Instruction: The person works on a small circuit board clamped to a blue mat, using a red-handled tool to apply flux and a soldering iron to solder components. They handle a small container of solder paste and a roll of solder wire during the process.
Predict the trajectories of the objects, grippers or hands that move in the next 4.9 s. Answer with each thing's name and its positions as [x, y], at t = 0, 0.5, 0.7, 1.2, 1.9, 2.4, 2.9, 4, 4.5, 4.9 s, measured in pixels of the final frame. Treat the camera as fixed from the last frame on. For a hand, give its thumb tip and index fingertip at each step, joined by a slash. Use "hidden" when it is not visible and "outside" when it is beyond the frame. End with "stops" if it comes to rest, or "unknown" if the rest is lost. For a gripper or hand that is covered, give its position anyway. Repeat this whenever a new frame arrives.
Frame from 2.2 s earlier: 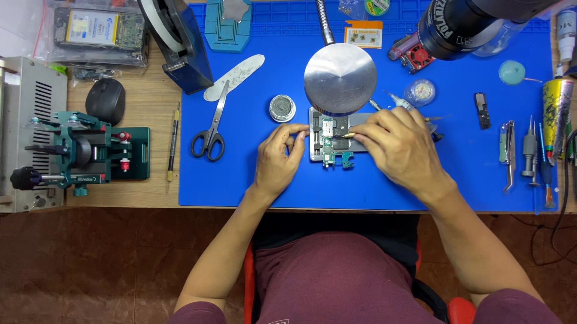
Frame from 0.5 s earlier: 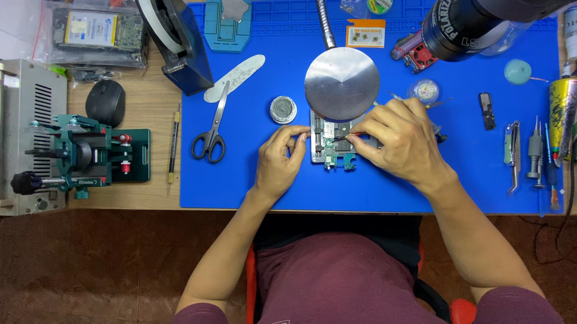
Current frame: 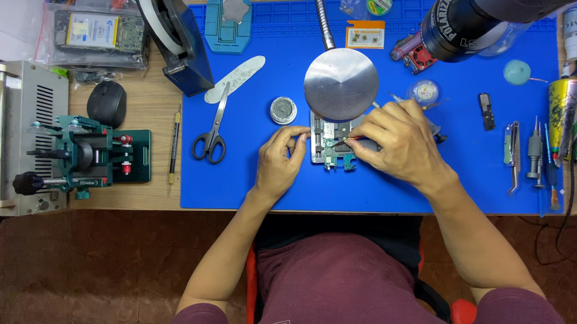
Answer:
red-handled precision knife: [361, 138] [362, 137] [362, 137] [360, 138] [363, 133] [361, 134] [357, 137] [372, 139] [372, 146] [373, 147]
right hand: [350, 136]/[357, 135] [350, 134]/[358, 133] [351, 135]/[358, 135] [350, 136]/[356, 136] [349, 130]/[354, 131] [346, 135]/[351, 132] [344, 136]/[348, 134] [376, 141]/[375, 138] [372, 144]/[369, 143] [377, 147]/[375, 147]

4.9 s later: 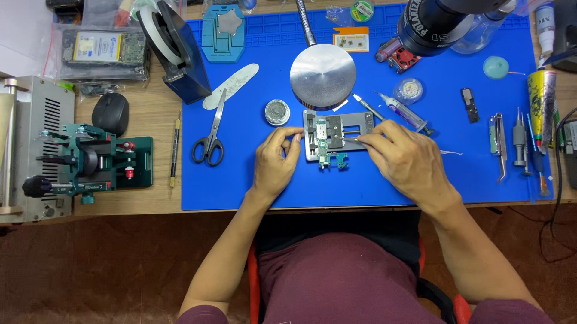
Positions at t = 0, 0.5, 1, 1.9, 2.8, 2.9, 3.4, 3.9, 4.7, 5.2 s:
red-handled precision knife: [362, 141] [373, 146] [404, 119] [408, 136] stops
flux syringe: [407, 113] [407, 113] [407, 113] [437, 115] [392, 115] [383, 114] [369, 121] [362, 119] [362, 116] [370, 121]
left hand: [297, 138]/[301, 132] [296, 137]/[302, 133] [297, 138]/[303, 132] [303, 134]/[301, 136] [297, 133]/[301, 130] [297, 134]/[300, 130] [294, 136]/[304, 132] [296, 141]/[307, 139] [322, 173]/[308, 142] [323, 172]/[308, 142]
right hand: [367, 142]/[365, 142] [371, 143]/[372, 147] [403, 118]/[395, 114] [412, 127]/[425, 118] [396, 75]/[352, 94] [390, 78]/[365, 107] [378, 86]/[367, 122] [372, 92]/[364, 124] [372, 91]/[364, 122] [384, 96]/[371, 128]

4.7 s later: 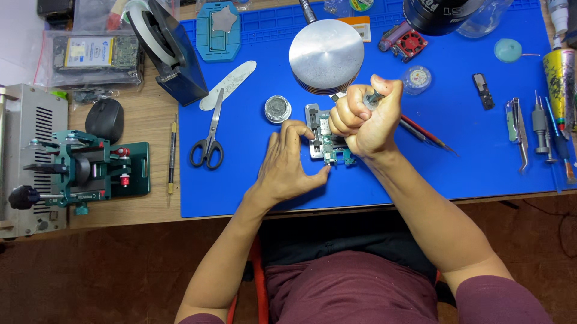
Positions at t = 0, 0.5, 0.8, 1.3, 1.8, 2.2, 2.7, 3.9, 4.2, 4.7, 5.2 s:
red-handled precision knife: [415, 126] [415, 126] [415, 126] [415, 126] [415, 126] [415, 126] [405, 113] [436, 113] [419, 109] [450, 115] [437, 110]
flux syringe: [371, 101] [380, 107] [411, 93] [405, 102] [435, 105] stops
left hand: [328, 171]/[310, 138] [328, 171]/[311, 139] [329, 170]/[311, 139] [327, 157]/[309, 140] [302, 134]/[300, 129] [303, 128]/[300, 138] [290, 126]/[295, 140] [291, 126]/[296, 139] [292, 127]/[298, 138] [285, 130]/[287, 130] [291, 118]/[279, 87]
right hand: [377, 79]/[370, 114] [391, 82]/[379, 119] [473, 64]/[422, 86] [402, 107]/[410, 94] [540, 95]/[536, 98] [457, 86]/[453, 82] [410, 109]/[409, 118] [495, 94]/[492, 90] [432, 123]/[434, 119] [462, 124]/[452, 112] [373, 116]/[390, 108]

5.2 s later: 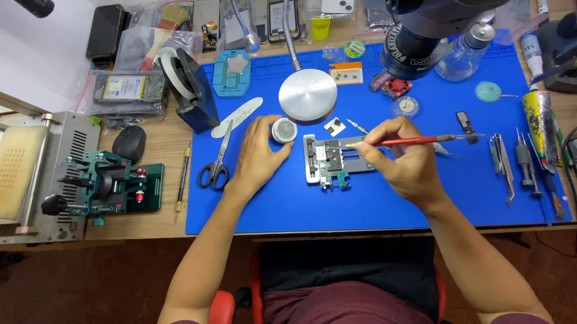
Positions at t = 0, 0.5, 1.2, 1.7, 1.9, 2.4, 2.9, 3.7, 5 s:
red-handled precision knife: [412, 140] [359, 130] [359, 115] [357, 111] [361, 110] [357, 118] [349, 128] [350, 127] [372, 133]
left hand: [291, 146]/[282, 119] [294, 146]/[296, 116] [291, 147]/[294, 114] [293, 150]/[296, 118] [294, 151]/[297, 120] [294, 150]/[295, 120] [294, 151]/[294, 121] [295, 152]/[295, 123] [292, 148]/[285, 113]
right hand: [359, 145]/[373, 139] [329, 125]/[331, 131] [321, 123]/[326, 116] [304, 119]/[312, 100] [309, 119]/[316, 108] [313, 125]/[323, 108] [314, 129]/[317, 117] [318, 129]/[321, 120] [330, 141]/[332, 134]

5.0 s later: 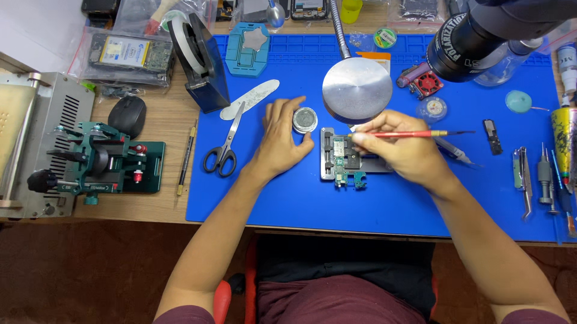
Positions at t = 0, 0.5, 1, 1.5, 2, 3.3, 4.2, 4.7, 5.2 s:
red-handled precision knife: [404, 134] [386, 198] [288, 157] [286, 176] [290, 174] [285, 147] hidden hidden [303, 150]
left hand: [307, 139]/[305, 101] [382, 212]/[391, 191] [289, 155]/[289, 151] [286, 176]/[280, 167] [294, 175]/[290, 167] [285, 148]/[283, 141] unknown
right hand: [355, 138]/[357, 130] [376, 186]/[362, 179] [450, 166]/[447, 160] [395, 185]/[391, 183] [386, 183]/[383, 182] outside outside outside outside

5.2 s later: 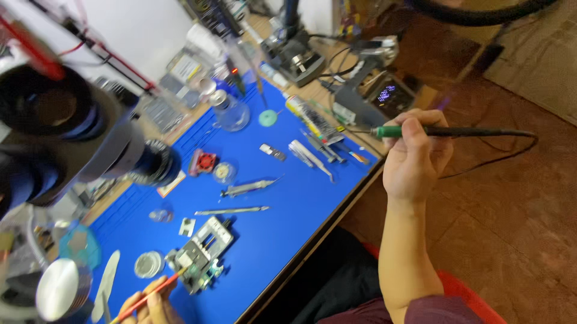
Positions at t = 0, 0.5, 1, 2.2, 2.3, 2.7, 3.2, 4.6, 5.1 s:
red-handled precision knife: [150, 295] [139, 319] [131, 323] stops
green and black soldering iron: [402, 131] [198, 252] [190, 271] stops
left hand: [151, 296]/[139, 296] [144, 312]/[132, 317] [137, 317]/[127, 316] stops
right hand: [408, 119]/[403, 124] [198, 253]/[199, 241] [192, 269]/[197, 261] [193, 272]/[197, 263] stops

